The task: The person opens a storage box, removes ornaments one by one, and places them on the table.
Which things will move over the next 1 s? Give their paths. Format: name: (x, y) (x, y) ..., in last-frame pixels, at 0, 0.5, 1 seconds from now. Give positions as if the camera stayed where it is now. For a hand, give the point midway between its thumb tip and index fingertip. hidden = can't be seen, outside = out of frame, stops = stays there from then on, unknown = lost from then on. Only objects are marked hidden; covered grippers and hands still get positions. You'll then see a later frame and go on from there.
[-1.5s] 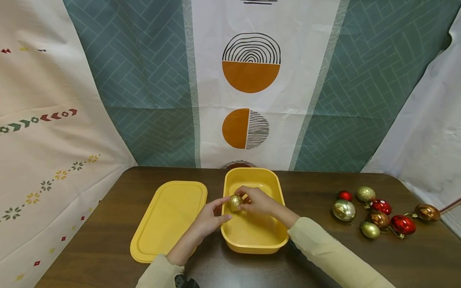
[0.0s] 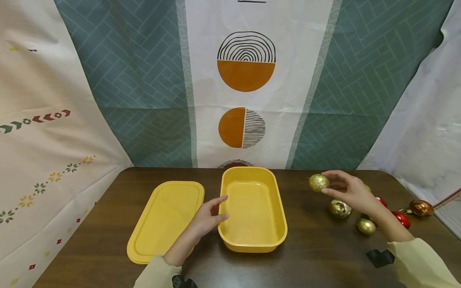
gold glitter ball ornament: (318, 183) (352, 189) (361, 197)
right hand: (321, 184) (356, 190) (363, 199)

